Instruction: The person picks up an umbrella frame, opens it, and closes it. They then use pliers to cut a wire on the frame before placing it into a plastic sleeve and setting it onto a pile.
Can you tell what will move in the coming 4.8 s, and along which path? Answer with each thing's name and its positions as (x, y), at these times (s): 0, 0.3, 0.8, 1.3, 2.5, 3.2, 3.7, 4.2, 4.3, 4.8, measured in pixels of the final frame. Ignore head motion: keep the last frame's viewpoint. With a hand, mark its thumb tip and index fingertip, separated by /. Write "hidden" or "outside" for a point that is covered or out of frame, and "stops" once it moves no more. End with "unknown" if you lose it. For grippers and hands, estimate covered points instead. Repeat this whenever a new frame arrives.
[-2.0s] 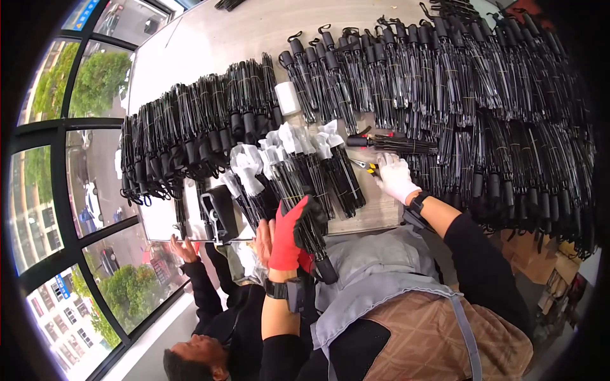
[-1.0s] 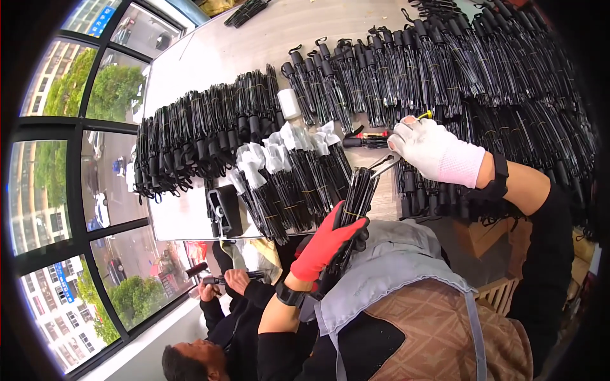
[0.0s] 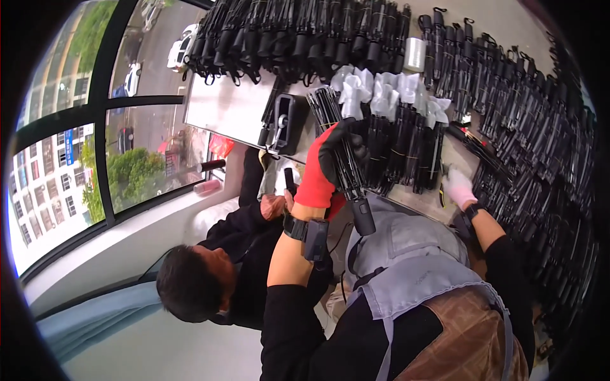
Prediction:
black folding umbrella frame: (341, 160) (284, 131) (279, 94) (272, 112) stops
black folding umbrella frame: (479, 152) (479, 152) (499, 160) (542, 204) (466, 179) hidden hidden hidden hidden hidden
left hand: (337, 128)/(354, 122) (283, 119)/(286, 114) (296, 96)/(283, 77) (505, 213)/(509, 186) (442, 183)/(444, 161) (542, 68)/(555, 77) unknown
right hand: (447, 179)/(452, 173) (487, 166)/(495, 146) (504, 188)/(507, 174) (527, 209)/(539, 196) (537, 200)/(532, 207) (531, 183)/(516, 170) (560, 127)/(533, 128) (532, 86)/(510, 71) (538, 93)/(518, 74) (548, 146)/(535, 135)

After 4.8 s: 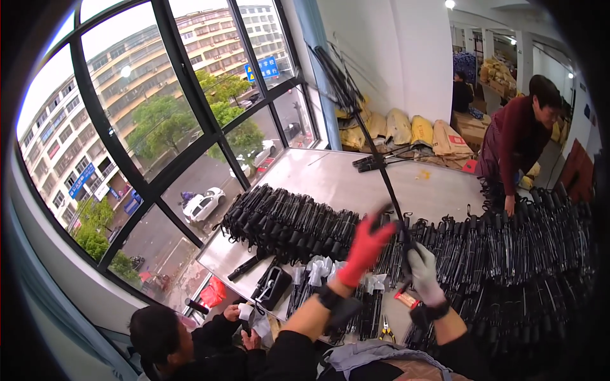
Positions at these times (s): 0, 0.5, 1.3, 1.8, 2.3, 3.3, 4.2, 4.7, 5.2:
black folding umbrella frame: (374, 152) (383, 214) (360, 153) (357, 195) (375, 223) (355, 256) (335, 302) (328, 302) (326, 304)
yellow-handled pliers: (386, 331) (386, 331) (386, 331) (386, 331) (386, 331) (386, 331) (387, 333) (399, 332) (356, 331)
left hand: (384, 217)/(386, 206) (356, 157)/(375, 162) (385, 210)/(394, 211) (281, 187)/(302, 181) (362, 200)/(373, 197) (366, 265)/(366, 257) (335, 289)/(342, 286) (334, 294)/(334, 282) (336, 303)/(331, 293)
right hand: (408, 251)/(402, 252) (421, 290)/(425, 276) (391, 248)/(388, 236) (427, 304)/(418, 308) (401, 276)/(405, 262) (381, 245)/(382, 217) (383, 339)/(396, 331) (395, 334)/(401, 332) (359, 342)/(363, 332)

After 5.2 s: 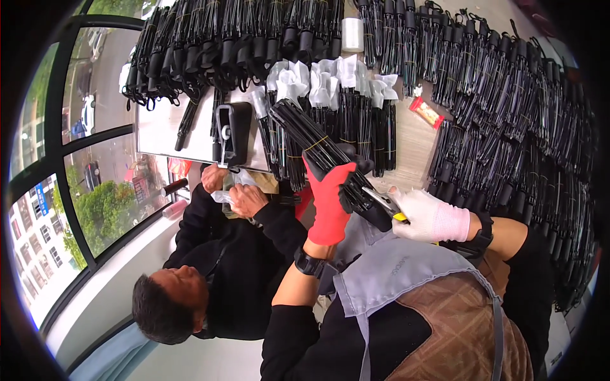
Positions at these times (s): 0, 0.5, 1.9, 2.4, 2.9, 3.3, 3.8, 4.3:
black folding umbrella frame: (329, 162) (331, 164) (217, 126) stops
black folding umbrella frame: hidden hidden (431, 50) (444, 79) (433, 141) (457, 144) (401, 151) (478, 106)
yellow-handled pliers: (391, 207) (389, 211) (418, 157) stops
left hand: (350, 165)/(332, 141) (354, 170)/(332, 148) (251, 97)/(244, 82) (452, 104)/(440, 75) (443, 142)/(441, 127) (468, 157)/(466, 129) (404, 159)/(414, 134) (495, 91)/(508, 90)
right hand: (396, 224)/(397, 200) (391, 226)/(393, 202) (443, 67)/(442, 68) (478, 108)/(485, 95) (466, 127)/(467, 131) (466, 148)/(464, 150) (480, 175)/(476, 184) (489, 185)/(462, 171)

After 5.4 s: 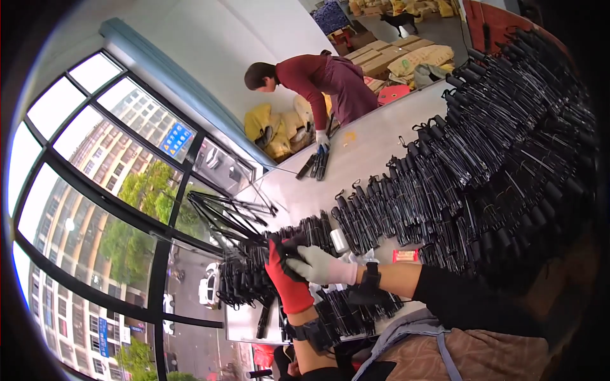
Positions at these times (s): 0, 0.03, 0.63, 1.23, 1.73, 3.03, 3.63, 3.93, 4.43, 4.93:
black folding umbrella frame: (253, 236) (252, 236) (224, 221) (298, 241) (273, 231) (319, 228) (326, 250) (339, 263) (339, 314) (350, 318)
yellow-handled pliers: (417, 287) (417, 287) (417, 287) (417, 287) (417, 287) (417, 287) (417, 287) (417, 287) (415, 283) (404, 305)
left hand: (272, 243)/(285, 231) (273, 244)/(287, 234) (252, 268)/(256, 249) (281, 226)/(289, 221) (277, 250)/(296, 234) (286, 217)/(299, 210) (343, 255)/(337, 245) (352, 267)/(339, 255) (340, 300)/(345, 300) (358, 314)/(366, 310)
right hand: (289, 261)/(288, 257) (290, 263)/(288, 258) (338, 261)/(339, 266) (350, 244)/(344, 249) (317, 263)/(317, 258) (372, 248)/(368, 242) (352, 228)/(341, 209) (349, 253)/(341, 229) (413, 290)/(417, 283) (405, 309)/(406, 309)

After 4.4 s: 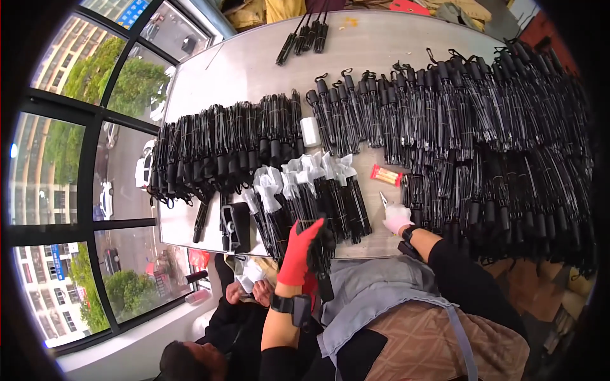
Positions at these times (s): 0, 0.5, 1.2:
black folding umbrella frame: (315, 238) (338, 254) (361, 265)
yellow-handled pliers: (390, 209) (403, 248) (416, 205)
left hand: (319, 220)/(323, 219) (351, 252)/(358, 247) (377, 267)/(376, 255)
right hand: (384, 215)/(390, 209) (400, 254)/(399, 252) (433, 207)/(422, 194)

